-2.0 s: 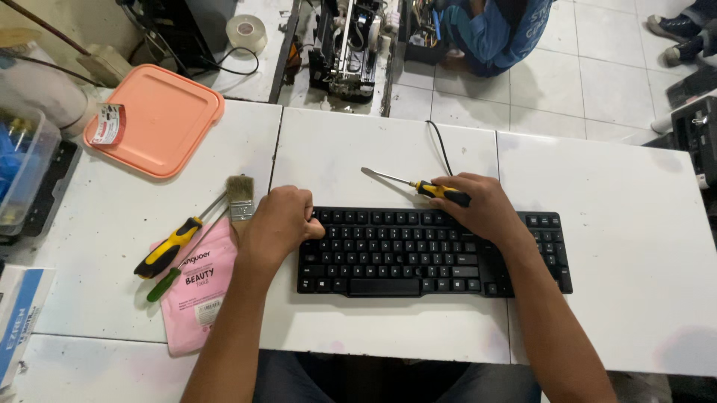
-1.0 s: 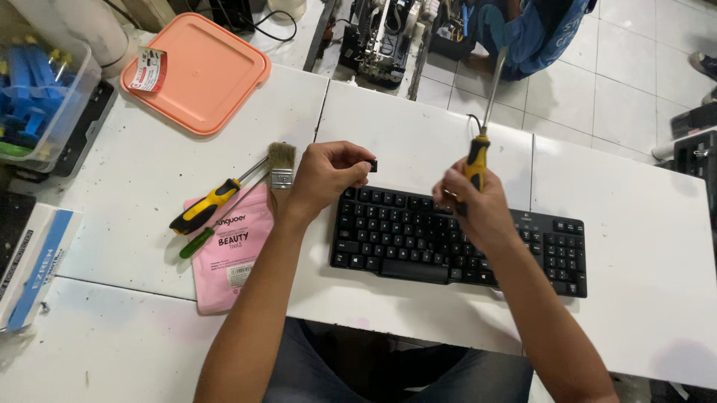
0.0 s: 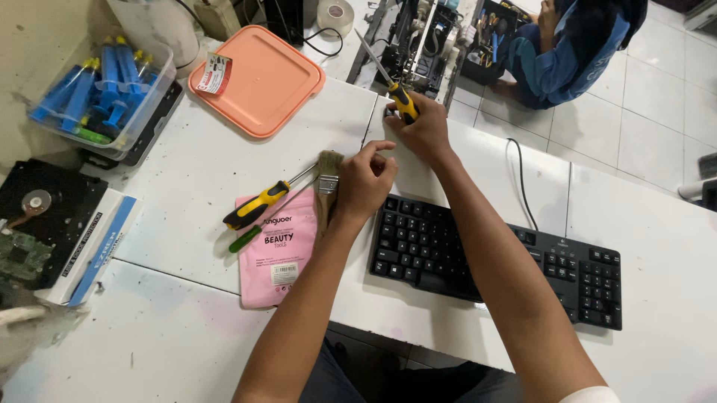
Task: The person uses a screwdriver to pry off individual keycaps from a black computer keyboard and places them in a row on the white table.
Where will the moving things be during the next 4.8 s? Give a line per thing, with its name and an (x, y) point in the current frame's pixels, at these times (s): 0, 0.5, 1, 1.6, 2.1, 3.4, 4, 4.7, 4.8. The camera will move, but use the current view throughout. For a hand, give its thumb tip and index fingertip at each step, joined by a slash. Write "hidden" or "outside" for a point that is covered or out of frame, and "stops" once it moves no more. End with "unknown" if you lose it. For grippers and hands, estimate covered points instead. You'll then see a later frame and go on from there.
yellow and black flathead screwdriver: (393, 88) (395, 89) (395, 86) (390, 85) (390, 86) (492, 164) (486, 165) stops
left hand: (390, 160)/(395, 148) (391, 162)/(395, 147) (390, 162)/(396, 148) (391, 163)/(397, 149) (391, 163)/(396, 150) (418, 218)/(416, 216) (410, 168)/(408, 166) (393, 177)/(401, 161) (395, 164)/(402, 152)
right hand: (390, 118)/(394, 107) (390, 117)/(396, 107) (389, 116)/(397, 103) (387, 116)/(394, 103) (383, 115)/(394, 108) (486, 179)/(498, 187) stops

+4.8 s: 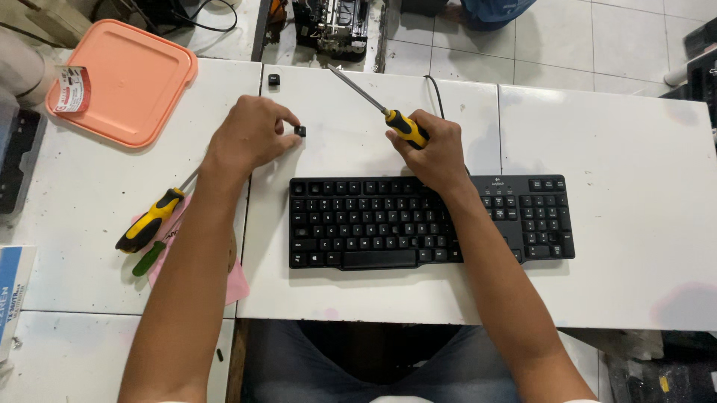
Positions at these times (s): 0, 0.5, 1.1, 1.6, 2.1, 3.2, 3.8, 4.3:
yellow and black flathead screwdriver: (390, 115) (388, 116) (389, 117) (389, 115) (389, 118) (389, 119) (324, 135) (256, 160)
black keycap: (300, 131) (299, 80) (293, 79) stops
left hand: (291, 138)/(295, 123) (298, 90)/(298, 76) (294, 90)/(291, 74) (292, 92)/(287, 61) (328, 200)/(329, 183) (319, 145)/(322, 130) (301, 87)/(325, 105) (234, 94)/(266, 94)
right hand: (392, 134)/(406, 136) (389, 133)/(412, 140) (388, 133)/(413, 139) (389, 133)/(412, 138) (393, 135)/(406, 137) (392, 136)/(406, 138) (352, 171)/(352, 137) (339, 128)/(337, 106)

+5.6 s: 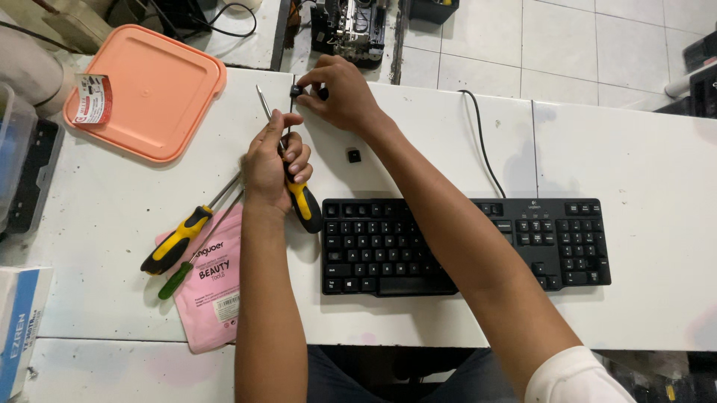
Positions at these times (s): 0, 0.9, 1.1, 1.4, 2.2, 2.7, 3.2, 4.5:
right hand: (296, 98)/(296, 86) (309, 97)/(309, 73) (324, 104)/(324, 78) (295, 106)/(298, 83) (298, 90)/(299, 68) (329, 103)/(318, 85) (314, 100)/(315, 86) (310, 99)/(309, 86)

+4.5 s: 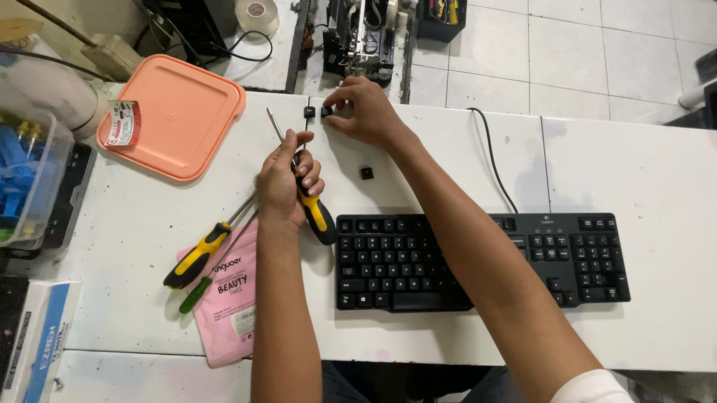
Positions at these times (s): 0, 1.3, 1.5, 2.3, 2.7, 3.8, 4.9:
yellow and black flathead screwdriver: (303, 194) (303, 190) (305, 191) (293, 189) (409, 161) (401, 190) (398, 195)
black keycap: (366, 172) (342, 112) stops
black keycap: hidden hidden hidden hidden hidden (342, 180) (390, 130)
left hand: (290, 129)/(310, 136) (306, 135)/(315, 132) (305, 135)/(313, 132) (271, 131)/(292, 129) (396, 181)/(376, 144) (338, 172)/(335, 170) (359, 190)/(354, 170)
right hand: (324, 120)/(324, 107) (340, 118)/(339, 104) (341, 118)/(339, 103) (352, 131)/(362, 90) (426, 202)/(415, 172) (423, 207)/(420, 184) (391, 133)/(391, 121)

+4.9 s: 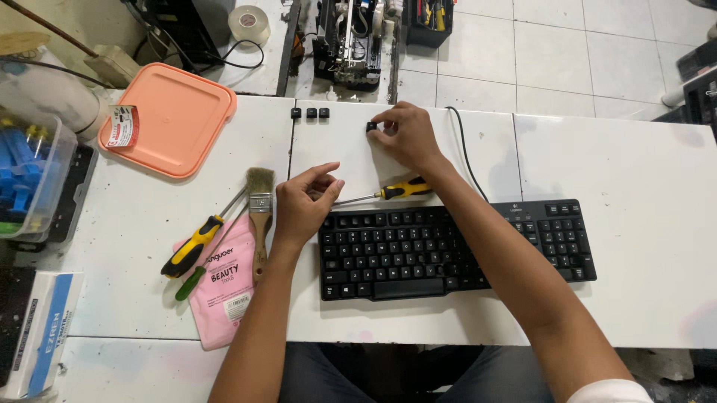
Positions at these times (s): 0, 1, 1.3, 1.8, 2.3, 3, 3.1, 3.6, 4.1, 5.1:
black keycap: (371, 128) (336, 112) stops
black keycap: hidden hidden hidden hidden hidden hidden hidden hidden (364, 190) (387, 125)
left hand: (342, 182)/(337, 165) (342, 183)/(346, 177) (340, 181)/(345, 176) (338, 181)/(342, 175) (337, 181)/(343, 174) (334, 179)/(340, 172) (340, 180)/(344, 175) (382, 226)/(381, 218) (371, 193)/(366, 178) (365, 199)/(356, 155)
right hand: (373, 131)/(372, 120) (335, 113)/(336, 102) (337, 115)/(337, 104) (335, 115)/(335, 103) (337, 115)/(336, 104) (348, 114)/(348, 91) (360, 152)/(352, 137) (386, 180)/(386, 176) (385, 187)/(380, 174) (385, 132)/(388, 118)

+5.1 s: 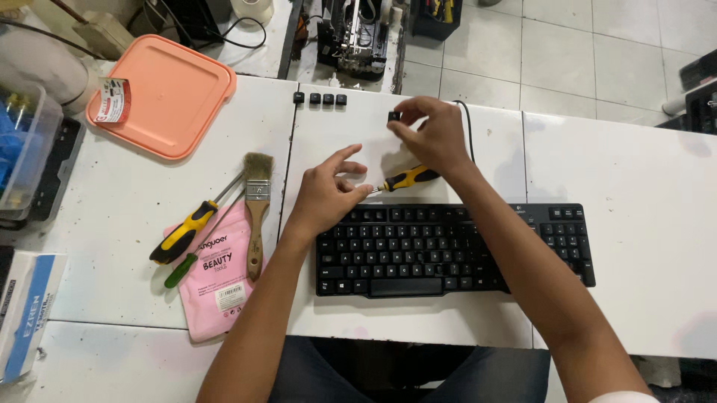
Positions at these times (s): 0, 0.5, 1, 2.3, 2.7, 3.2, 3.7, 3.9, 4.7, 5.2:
yellow and black flathead screwdriver: (387, 186) (387, 186) (387, 186) (387, 186) (392, 194) (390, 194) (392, 194) (391, 194) (394, 202) (394, 202)
black keycap: (393, 116) (356, 101) stops
black keycap: hidden hidden hidden hidden hidden hidden hidden hidden (388, 207) (414, 145)
left hand: (367, 192)/(360, 146) (369, 195)/(374, 169) (367, 195)/(373, 171) (368, 192)/(374, 170) (395, 219)/(392, 208) (399, 225)/(395, 222) (414, 238)/(400, 215) (408, 236)/(400, 218) (388, 203)/(368, 162) (373, 192)/(371, 181)
right hand: (391, 124)/(395, 110) (354, 106)/(356, 95) (353, 105)/(355, 94) (370, 86)/(371, 74) (406, 201)/(407, 183) (407, 196)/(410, 183) (406, 195)/(411, 183) (406, 195)/(410, 183) (392, 216)/(392, 201) (412, 154)/(418, 140)

